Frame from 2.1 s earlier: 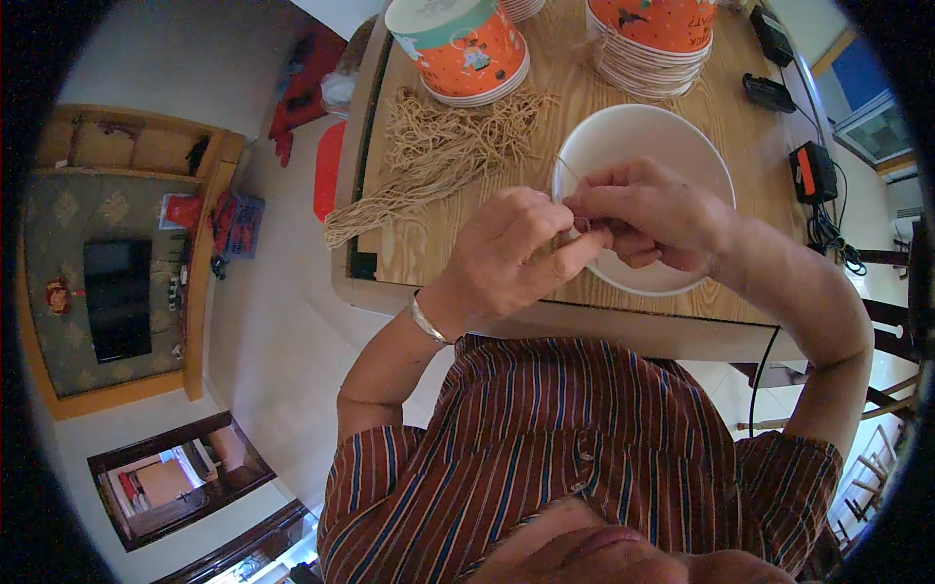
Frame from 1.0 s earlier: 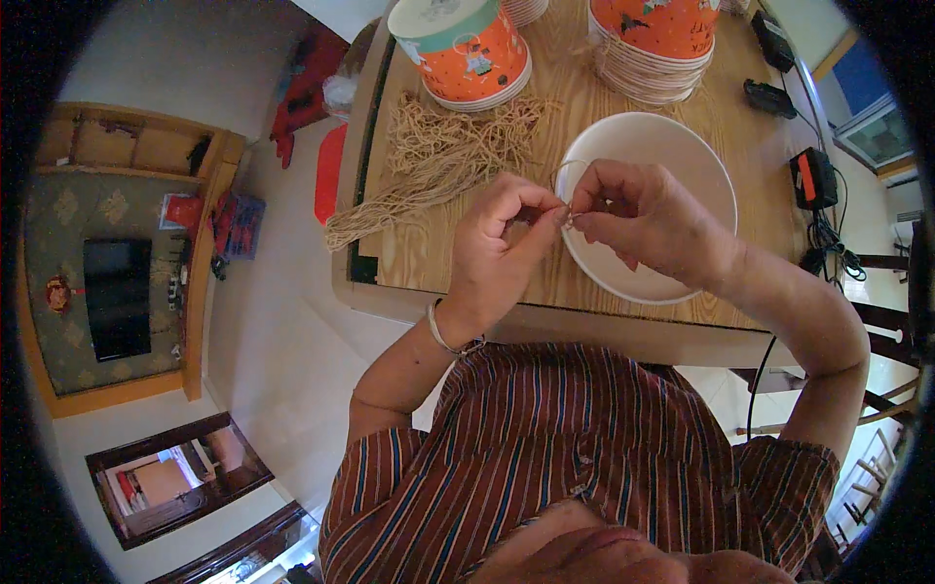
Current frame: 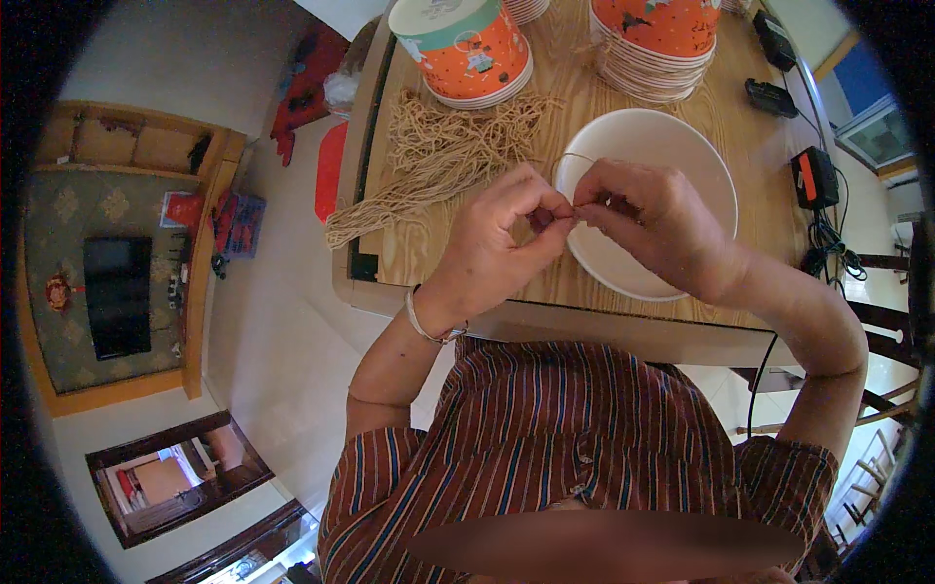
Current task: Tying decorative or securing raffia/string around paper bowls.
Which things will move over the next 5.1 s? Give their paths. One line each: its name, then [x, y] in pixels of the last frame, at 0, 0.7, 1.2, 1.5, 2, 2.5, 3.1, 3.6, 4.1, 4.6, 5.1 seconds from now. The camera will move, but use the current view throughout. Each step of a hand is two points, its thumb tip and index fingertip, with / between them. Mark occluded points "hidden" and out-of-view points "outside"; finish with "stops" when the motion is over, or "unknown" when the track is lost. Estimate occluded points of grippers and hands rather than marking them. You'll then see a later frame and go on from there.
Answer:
right hand: [589, 214]/[593, 208] [585, 220]/[588, 225] [587, 224]/[589, 221] [601, 234]/[601, 225] [596, 228]/[599, 215] [602, 228]/[606, 219] [606, 239]/[589, 212] [595, 228]/[599, 207] [600, 216]/[600, 213] [599, 237]/[604, 234] [595, 234]/[599, 212]

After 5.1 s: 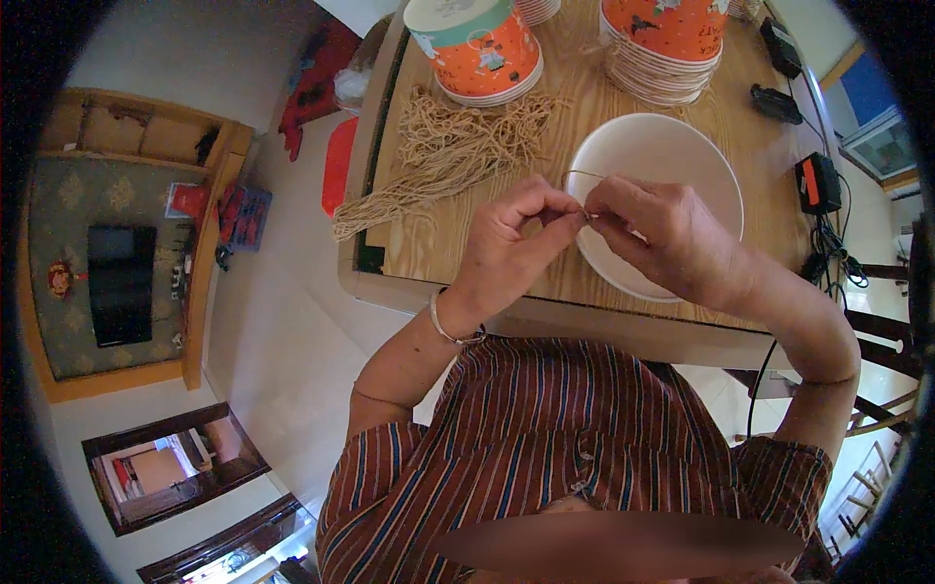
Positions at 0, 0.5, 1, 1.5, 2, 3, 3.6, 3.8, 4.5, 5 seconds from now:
right hand: [602, 230]/[606, 208] [607, 213]/[609, 229] [606, 231]/[607, 218] [604, 229]/[607, 208] [601, 204]/[610, 226] [608, 223]/[611, 211] [611, 215]/[614, 233] [611, 206]/[613, 228] [608, 231]/[603, 205] [606, 210]/[615, 207]

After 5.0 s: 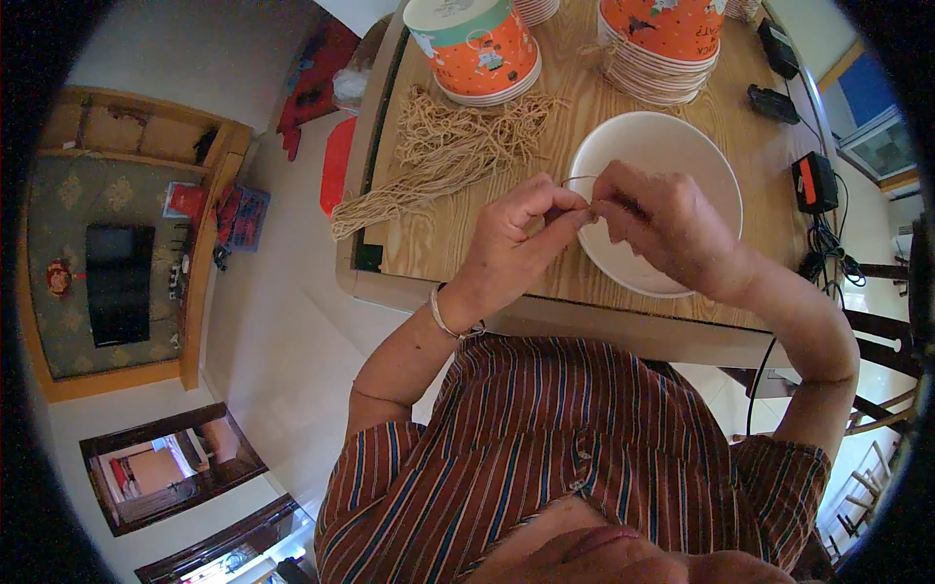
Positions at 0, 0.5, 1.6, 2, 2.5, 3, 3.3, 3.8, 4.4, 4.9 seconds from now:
left hand: [579, 223]/[581, 213] [580, 223]/[580, 210] [571, 214]/[579, 207] [577, 220]/[581, 212] [585, 227]/[581, 219] [580, 225]/[581, 219] [580, 223]/[580, 221] [576, 219]/[583, 218] [573, 233]/[572, 222] [559, 232]/[557, 225]
right hand: [602, 207]/[611, 204] [596, 208]/[608, 228] [605, 221]/[602, 204] [602, 211]/[606, 211] [600, 204]/[601, 219] [609, 195]/[615, 214] [601, 217]/[602, 221] [606, 207]/[607, 228] [602, 223]/[608, 230] [608, 209]/[615, 209]

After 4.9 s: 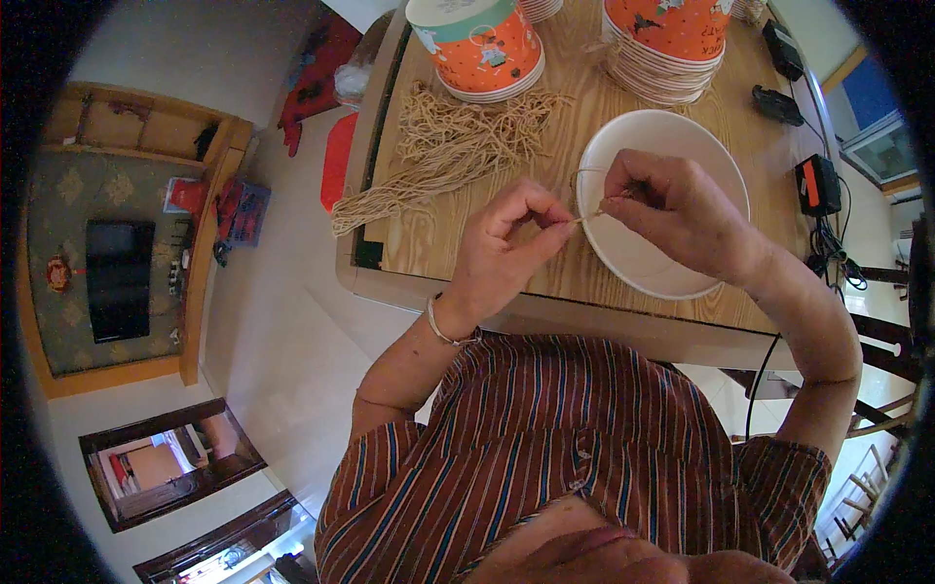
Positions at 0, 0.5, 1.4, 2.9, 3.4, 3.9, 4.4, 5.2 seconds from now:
paper bowl with white interior: [663, 203] [663, 203] [663, 203] [663, 203] [652, 219] [620, 207] stops
piece of tan string: [590, 215] [584, 229] [585, 208] [576, 228] [662, 136] [631, 93] [600, 125] [581, 184]
left hand: [562, 230]/[561, 223] [569, 242]/[566, 229] [577, 234]/[568, 226] [532, 213]/[534, 192] [596, 299]/[597, 267] [687, 325]/[701, 266] [582, 161]/[594, 121] [561, 190]/[572, 173]
right hand: [612, 208]/[618, 208] [601, 225]/[607, 220] [591, 200]/[567, 164] [586, 197]/[581, 178] [654, 82]/[640, 75] [596, 45]/[589, 64] [600, 76]/[609, 119] [585, 207]/[568, 135]

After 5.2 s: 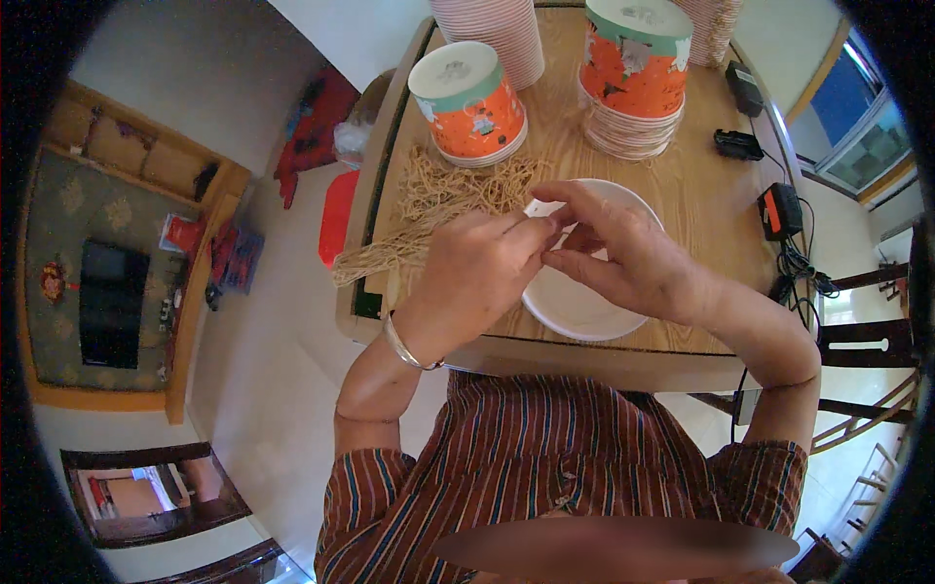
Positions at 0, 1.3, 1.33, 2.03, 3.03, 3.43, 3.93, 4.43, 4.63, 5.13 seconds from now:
paper bowl with white interior: [592, 260] [592, 260] [592, 260] [592, 260] [592, 260] [607, 276] [611, 285] [616, 281] stops
piece of tan string: [555, 238] [552, 224] [552, 224] [565, 226] [571, 239] [594, 282] [586, 291] [573, 261] [573, 260] [565, 256]
left hand: [539, 244]/[548, 230] [534, 234]/[538, 222] [533, 234]/[537, 223] [552, 220]/[539, 243] [515, 202]/[519, 190] [529, 246]/[521, 250] [541, 272]/[526, 279] [546, 280]/[535, 294] stops
right hand: [559, 257]/[543, 198] [557, 236]/[550, 199] [558, 235]/[553, 202] [557, 236]/[568, 238] [574, 242]/[579, 243] [584, 248]/[588, 252] [580, 264]/[586, 272] [572, 269]/[571, 276] [568, 270]/[567, 275] [562, 264]/[562, 270]

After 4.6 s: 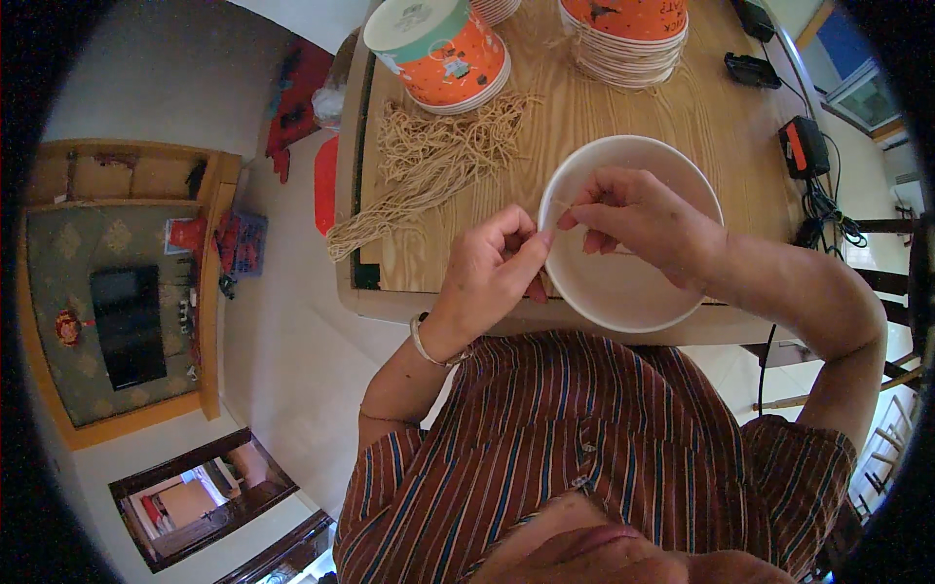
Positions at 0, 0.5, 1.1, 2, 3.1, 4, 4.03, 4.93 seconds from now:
piece of tan string: [577, 209] [567, 206] [557, 200] [547, 202] [546, 205] [544, 206] [544, 206] [529, 211]
left hand: [549, 236]/[541, 253] [550, 233]/[540, 252] [527, 211]/[529, 225] [523, 212]/[530, 194] [523, 215]/[529, 193] [526, 212]/[527, 193] [525, 212]/[526, 192] [514, 201]/[512, 197]
right hand: [573, 221]/[573, 226] [565, 216]/[566, 221] [556, 208]/[558, 220] [546, 205]/[547, 210] [544, 207]/[546, 216] [543, 204]/[546, 218] [543, 204]/[546, 217] [543, 219]/[545, 220]

